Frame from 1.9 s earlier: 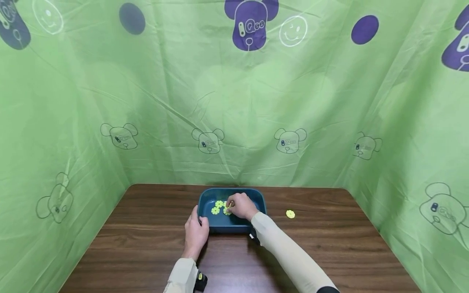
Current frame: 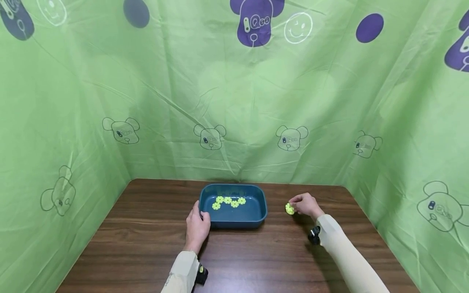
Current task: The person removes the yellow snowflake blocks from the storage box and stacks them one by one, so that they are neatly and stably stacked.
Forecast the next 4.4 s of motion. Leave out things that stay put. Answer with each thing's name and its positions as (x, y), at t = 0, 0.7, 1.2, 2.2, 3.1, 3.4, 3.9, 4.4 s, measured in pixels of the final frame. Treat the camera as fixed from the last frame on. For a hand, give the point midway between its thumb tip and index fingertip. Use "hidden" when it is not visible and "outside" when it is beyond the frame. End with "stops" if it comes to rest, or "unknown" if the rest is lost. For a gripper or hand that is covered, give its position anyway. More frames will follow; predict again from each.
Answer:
right hand: (290, 206) (292, 209) (291, 209) (290, 201) (243, 185) (234, 193) (231, 204) (231, 205)

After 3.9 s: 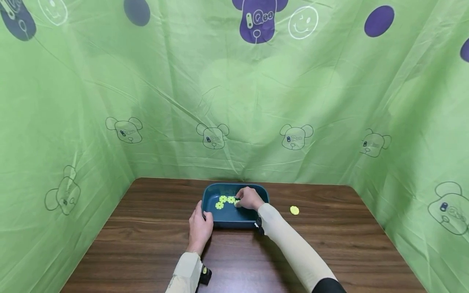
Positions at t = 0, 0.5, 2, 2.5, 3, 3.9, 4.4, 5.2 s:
yellow snowflake block: (237, 203) (237, 204) (238, 203) (246, 193) (271, 184) (294, 200) (295, 208) (295, 209)
right hand: (234, 204) (234, 205) (235, 204) (245, 194) (271, 184) (295, 199) (296, 207) (298, 210)

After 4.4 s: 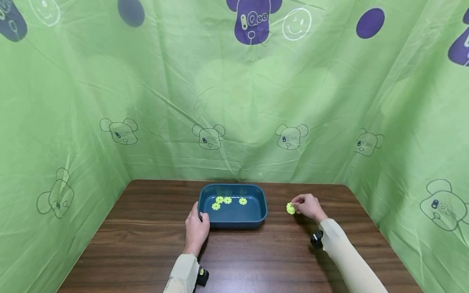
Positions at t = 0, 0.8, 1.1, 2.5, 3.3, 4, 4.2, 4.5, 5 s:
right hand: (292, 206) (294, 210) (294, 210) (284, 195) (242, 191) (244, 205) stops

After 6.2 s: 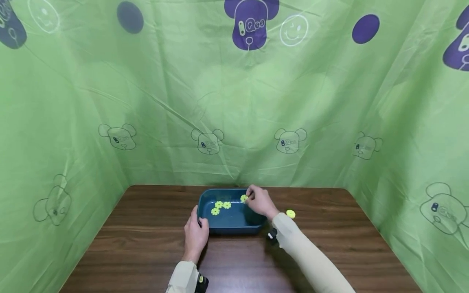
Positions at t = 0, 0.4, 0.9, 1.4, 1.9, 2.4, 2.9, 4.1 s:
yellow snowflake block: (244, 199) (271, 187) (288, 200) (290, 209) stops
right hand: (246, 200) (273, 190) (289, 199) (293, 209) (294, 212) (294, 213) (292, 214) (231, 196)

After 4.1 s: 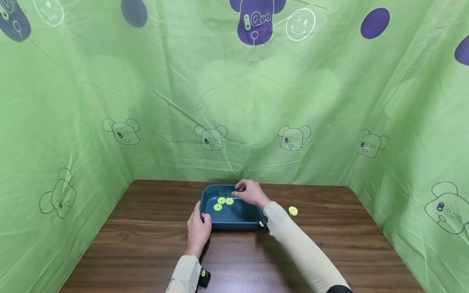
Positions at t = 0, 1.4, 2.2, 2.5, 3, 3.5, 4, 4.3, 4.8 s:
yellow snowflake block: (218, 207) (217, 208) (219, 207) (221, 207) (230, 194) (258, 187) (283, 193) (291, 202) (293, 208)
right hand: (234, 193) (215, 210) (216, 210) (219, 208) (230, 195) (259, 185) (286, 192) (295, 202) (296, 208)

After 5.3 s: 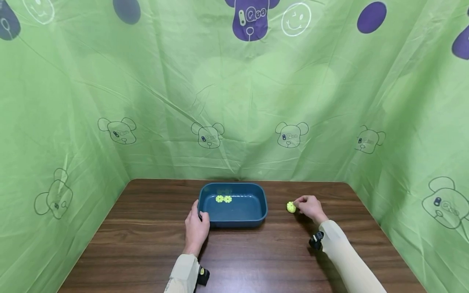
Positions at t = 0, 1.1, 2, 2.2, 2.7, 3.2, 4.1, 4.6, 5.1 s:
yellow snowflake block: (228, 199) (228, 199) (228, 199) (228, 199) (228, 199) (227, 200) (230, 202) (232, 199) (247, 186)
right hand: (295, 206) (294, 203) (243, 176) (233, 182) (226, 198) (225, 203) (228, 204) (231, 199) (247, 185)

